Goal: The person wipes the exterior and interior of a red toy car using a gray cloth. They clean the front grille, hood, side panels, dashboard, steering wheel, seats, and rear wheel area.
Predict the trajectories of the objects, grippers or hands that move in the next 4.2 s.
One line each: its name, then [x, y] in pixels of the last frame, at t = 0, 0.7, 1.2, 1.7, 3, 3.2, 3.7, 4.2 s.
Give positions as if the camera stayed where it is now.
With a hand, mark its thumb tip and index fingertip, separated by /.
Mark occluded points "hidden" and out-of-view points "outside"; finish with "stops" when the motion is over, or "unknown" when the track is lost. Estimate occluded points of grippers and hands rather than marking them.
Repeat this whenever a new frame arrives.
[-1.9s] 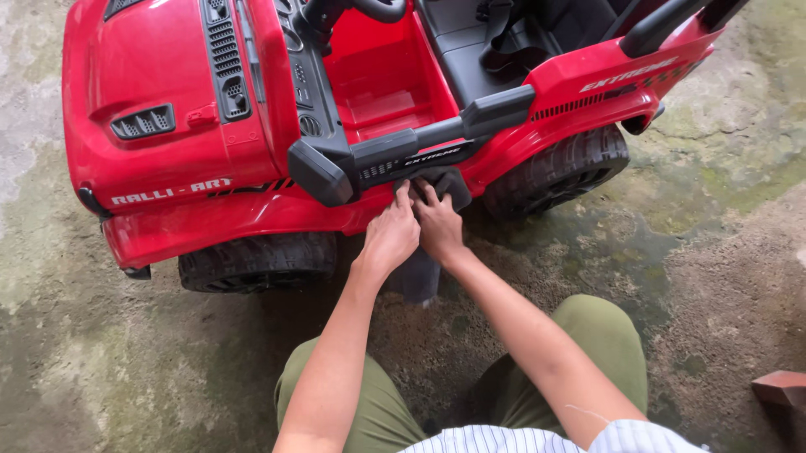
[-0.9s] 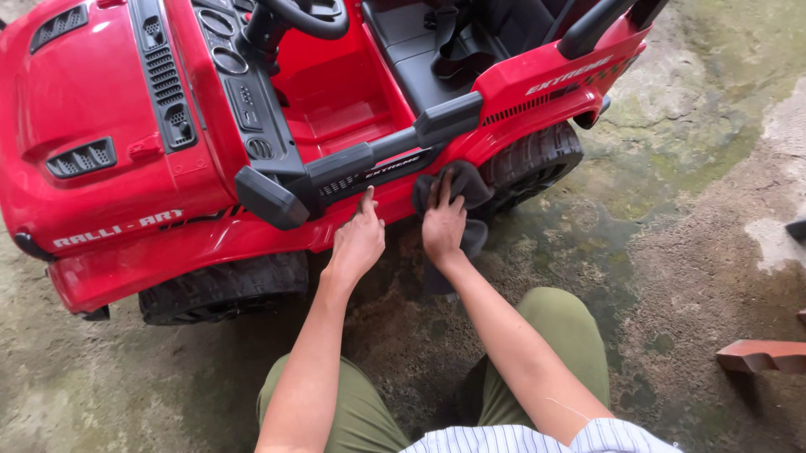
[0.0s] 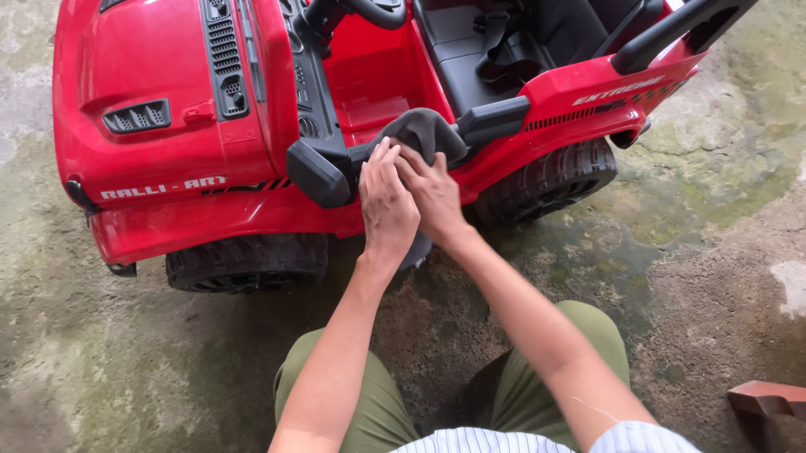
gray cloth: [422, 141] [481, 100] [436, 172] [349, 123] outside outside outside outside
left hand: [399, 180]/[395, 147] [398, 180]/[384, 141] [388, 138]/[387, 95] [270, 15]/outside outside outside outside outside
right hand: [401, 183]/[385, 150] [467, 106]/[471, 68] [404, 138]/[379, 109] [333, 110]/[294, 93] outside outside outside outside

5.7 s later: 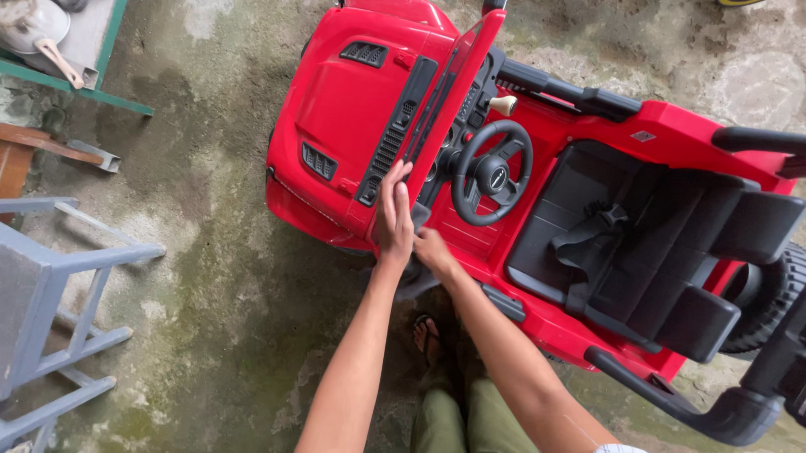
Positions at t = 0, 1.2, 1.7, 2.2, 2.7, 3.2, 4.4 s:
gray cloth: [419, 233] [429, 206] [408, 207] [391, 252] [378, 253] [392, 246] [402, 228]
left hand: [400, 186]/[402, 164] [401, 285]/[399, 266] [403, 276]/[392, 263] [398, 295]/[391, 288] [394, 295]/[385, 290] [391, 292]/[376, 287] [394, 288]/[377, 286]
right hand: [403, 235]/[406, 227] [432, 226]/[419, 203] [424, 225]/[407, 201] [401, 265]/[384, 258] [401, 272]/[380, 271] [389, 260]/[370, 250] [413, 246]/[392, 242]

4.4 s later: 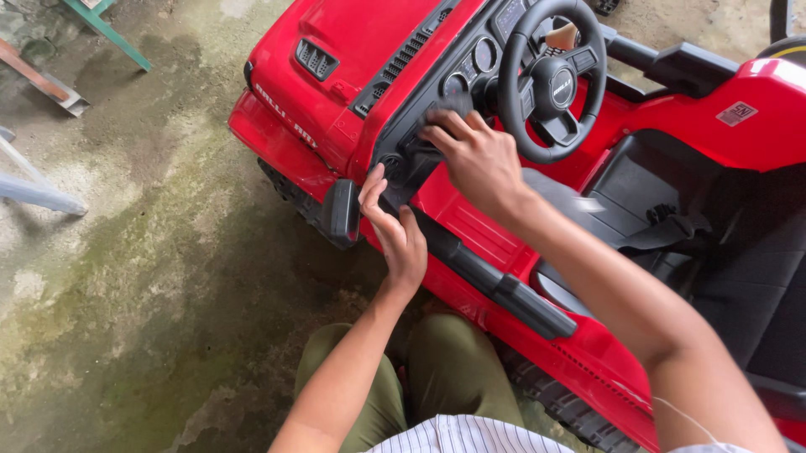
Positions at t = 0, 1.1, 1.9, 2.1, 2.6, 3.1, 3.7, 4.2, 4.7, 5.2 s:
gray cloth: [453, 116] [470, 114] [473, 136] [471, 125] [440, 156] [434, 167] [421, 159] [424, 150] [416, 156] [421, 164]
left hand: [405, 208]/[386, 179] [404, 202]/[386, 180] [402, 203]/[387, 181] [398, 200]/[385, 179] [394, 195]/[383, 172] stops
right hand: [456, 158]/[429, 136] [446, 152]/[442, 144] [459, 170]/[457, 155] [465, 138]/[473, 109] [437, 190]/[421, 165] [414, 204]/[395, 184] [422, 182]/[404, 162] [425, 176]/[409, 158] [429, 163]/[411, 143] [420, 171]/[403, 150]

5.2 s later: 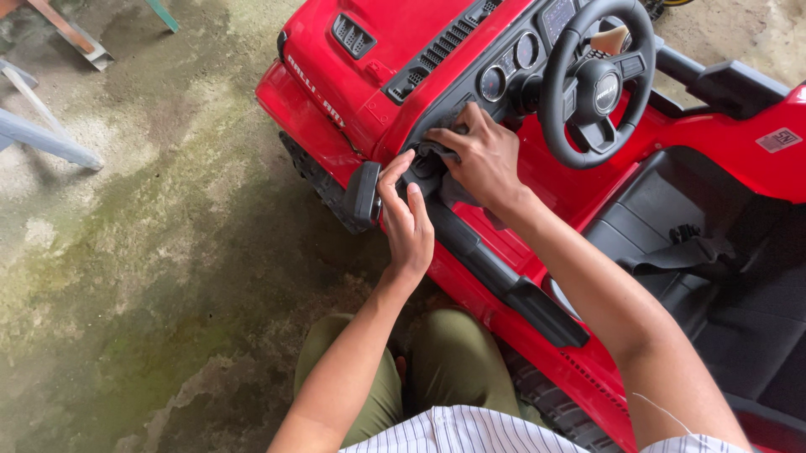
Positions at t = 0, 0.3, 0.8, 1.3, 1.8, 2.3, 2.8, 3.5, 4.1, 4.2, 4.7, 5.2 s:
gray cloth: [443, 154] [441, 153] [439, 152] [431, 164] [455, 134] [453, 130] [452, 128] [444, 162] [422, 152] [420, 173] [437, 164] [470, 116]
left hand: [413, 182]/[405, 158] [413, 183]/[405, 159] [413, 182]/[406, 158] [414, 183]/[406, 158] [415, 184]/[406, 159] [417, 182]/[412, 158] [415, 180]/[409, 154] [397, 196]/[397, 158] [396, 194]/[392, 157] [394, 191]/[396, 156] [404, 186]/[400, 154] [406, 185]/[402, 151]
right hand: [440, 161]/[426, 137] [440, 168]/[428, 147] [438, 171]/[423, 149] [434, 180]/[420, 161] [443, 167]/[431, 150] [444, 164]/[429, 150] [441, 163]/[425, 146] [424, 191]/[408, 171] [404, 197]/[396, 177] [429, 199]/[409, 188] [410, 210]/[402, 164] [462, 149]/[477, 120]

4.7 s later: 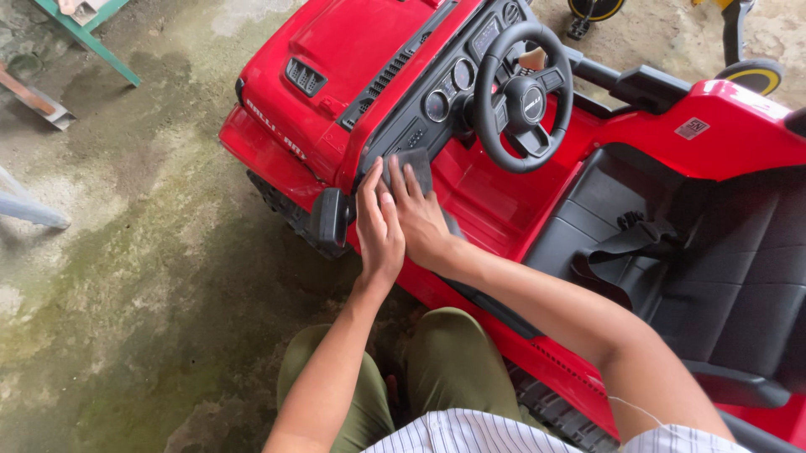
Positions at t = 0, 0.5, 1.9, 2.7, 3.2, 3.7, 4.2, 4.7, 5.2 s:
gray cloth: [413, 171] [439, 125] [502, 195] [517, 174] [557, 11] [652, 104] [583, 125] [577, 162] [571, 84]
left hand: [385, 192]/[378, 164] [386, 191]/[379, 161] [406, 187]/[410, 164] [457, 93]/[461, 68] [506, 22]/[502, 8] outside [536, 43]/outside [536, 36]/outside [540, 50]/outside
right hand: [393, 217]/[381, 174] [436, 156]/[446, 128] [502, 127]/[504, 108] [537, 215]/[533, 146] [522, 36]/[549, 13] [638, 79]/[671, 79] [588, 97]/[610, 88] [577, 129]/[583, 131] [570, 44]/[578, 6]

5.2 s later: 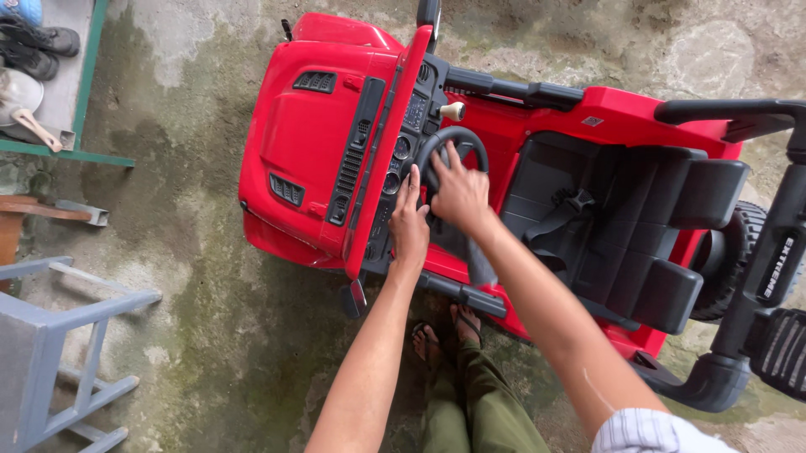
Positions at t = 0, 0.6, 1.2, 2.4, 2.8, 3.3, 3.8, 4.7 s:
gray cloth: [453, 224] [443, 215] [449, 213] [436, 281] [426, 207] [477, 336] [452, 352] [465, 416]
left hand: [425, 209]/[413, 166] [422, 203]/[412, 160] [424, 205]/[418, 161] [412, 203]/[407, 159] [400, 221]/[399, 171] [393, 302]/[401, 269] [419, 361]/[429, 339] [449, 381]/[460, 362]
right hand: [442, 194]/[436, 152] [452, 233]/[447, 201] [461, 238]/[442, 206] [440, 252]/[444, 229] [402, 259]/[416, 221] [492, 376]/[489, 347] [465, 384]/[461, 359] [486, 416]/[497, 399]

